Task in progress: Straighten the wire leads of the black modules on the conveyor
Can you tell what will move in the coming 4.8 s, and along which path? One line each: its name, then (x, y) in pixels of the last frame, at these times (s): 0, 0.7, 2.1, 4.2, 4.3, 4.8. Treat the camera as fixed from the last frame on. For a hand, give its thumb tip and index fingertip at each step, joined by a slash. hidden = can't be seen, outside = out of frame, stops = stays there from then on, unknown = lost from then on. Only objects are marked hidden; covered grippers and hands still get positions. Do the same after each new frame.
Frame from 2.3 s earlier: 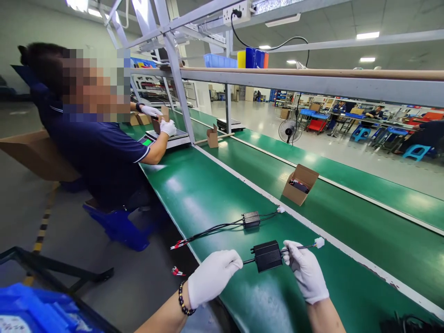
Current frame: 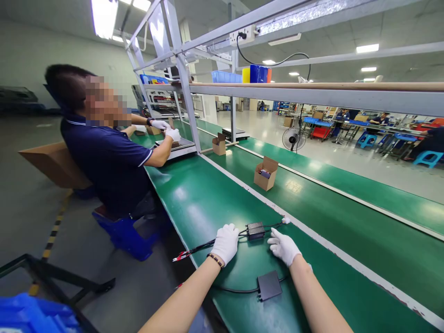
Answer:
black module with wire leads: (255, 229) (264, 249) (261, 265) (269, 286) stops
black module with wire leads: (256, 238) (256, 238) (256, 238) (271, 256) (274, 262) (284, 278)
left hand: (237, 236)/(237, 237) (245, 259)/(249, 261) (260, 278)/(259, 267) (254, 261)/(265, 250) (261, 275)/(274, 269) (259, 293)/(255, 250)
right hand: (272, 228)/(269, 236) (267, 231)/(271, 242) (256, 275)/(257, 248) unknown

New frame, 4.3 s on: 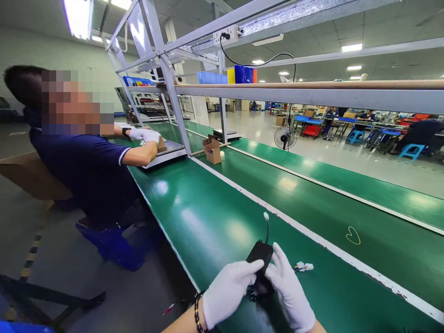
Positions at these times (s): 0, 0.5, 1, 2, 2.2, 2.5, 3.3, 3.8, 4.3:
black module with wire leads: (261, 291) (261, 291) (261, 291) (261, 291) (261, 291) (261, 291) (261, 291) (262, 294) (249, 269)
black module with wire leads: (259, 285) (259, 285) (259, 285) (259, 285) (259, 285) (259, 285) (259, 285) (260, 290) (246, 264)
black module with wire leads: (260, 260) (270, 274) (269, 279) (271, 276) (268, 275) (271, 276) (260, 279) (260, 281) (245, 257)
left hand: (251, 274)/(265, 268) (250, 293)/(247, 250) (255, 299)/(266, 278) (251, 288)/(267, 272) (248, 284)/(259, 267) (238, 285)/(240, 295) (228, 287)/(232, 297) (226, 304)/(228, 298) (218, 276)/(221, 276)
right hand: (272, 264)/(273, 241) (262, 282)/(273, 246) (285, 260)/(266, 268) (289, 259)/(273, 251) (288, 255)/(279, 250) (286, 255)/(284, 261) (271, 291)/(270, 256) (275, 295)/(262, 261) (261, 269)/(251, 242)

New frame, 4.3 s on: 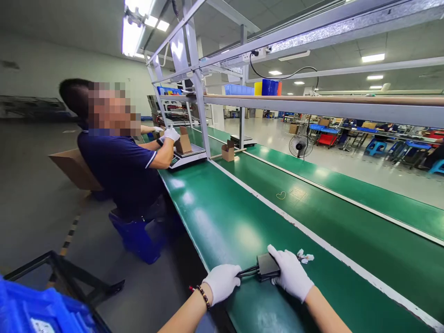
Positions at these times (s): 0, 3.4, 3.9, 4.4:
black module with wire leads: (268, 277) hidden (247, 227) (247, 227)
black module with wire leads: (268, 271) hidden (246, 222) (246, 222)
black module with wire leads: (268, 264) hidden (245, 217) (245, 217)
black module with wire leads: hidden outside outside (230, 298)
left hand: (237, 280)/(238, 280) outside outside (221, 332)/(231, 292)

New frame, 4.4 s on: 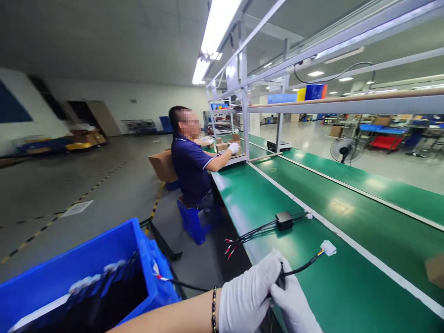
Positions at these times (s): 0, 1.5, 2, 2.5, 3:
black module with wire leads: (279, 277) (306, 281) (308, 285) (324, 282) (320, 276)
left hand: (271, 303)/(282, 269) (313, 309)/(309, 298) (301, 296)/(303, 270) (304, 307)/(310, 304) (300, 291)/(304, 296)
right hand: (265, 285)/(264, 253) (295, 287)/(307, 260) (322, 267)/(306, 259) (339, 277)/(327, 256) (334, 266)/(323, 255)

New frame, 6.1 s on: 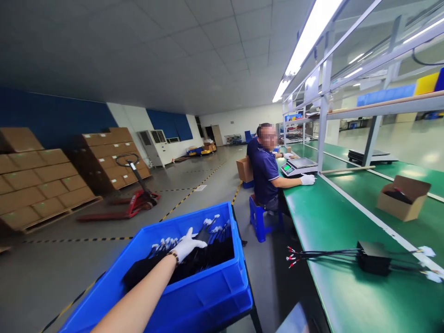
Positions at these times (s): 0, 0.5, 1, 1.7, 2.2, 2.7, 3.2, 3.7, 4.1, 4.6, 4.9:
bunch of black wired modules: (202, 239) (251, 216) outside outside outside outside outside stops
black module with wire leads: hidden hidden hidden hidden hidden outside outside outside outside outside (419, 332)
left hand: (204, 242)/(193, 227) (255, 223)/(241, 186) outside outside outside outside outside outside outside outside outside/(409, 322)

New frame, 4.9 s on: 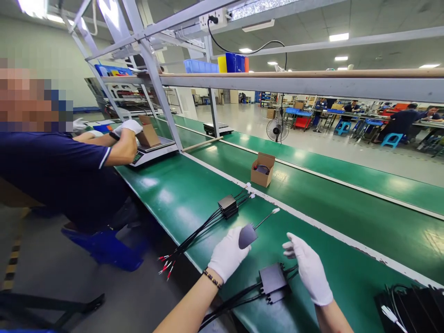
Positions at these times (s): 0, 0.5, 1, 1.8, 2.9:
bunch of black wired modules: (274, 282) (272, 279) (280, 291) stops
black module with wire leads: (272, 277) (271, 274) (270, 268) (276, 259) (274, 283)
left hand: (248, 247)/(245, 232) (268, 288)/(259, 250) (274, 282)/(264, 257) (265, 279)/(275, 258) (270, 292)/(264, 266)
right hand: (291, 241)/(282, 237) (285, 288)/(269, 256) (293, 279)/(292, 264) (293, 242)/(274, 242) (315, 235)/(309, 246)

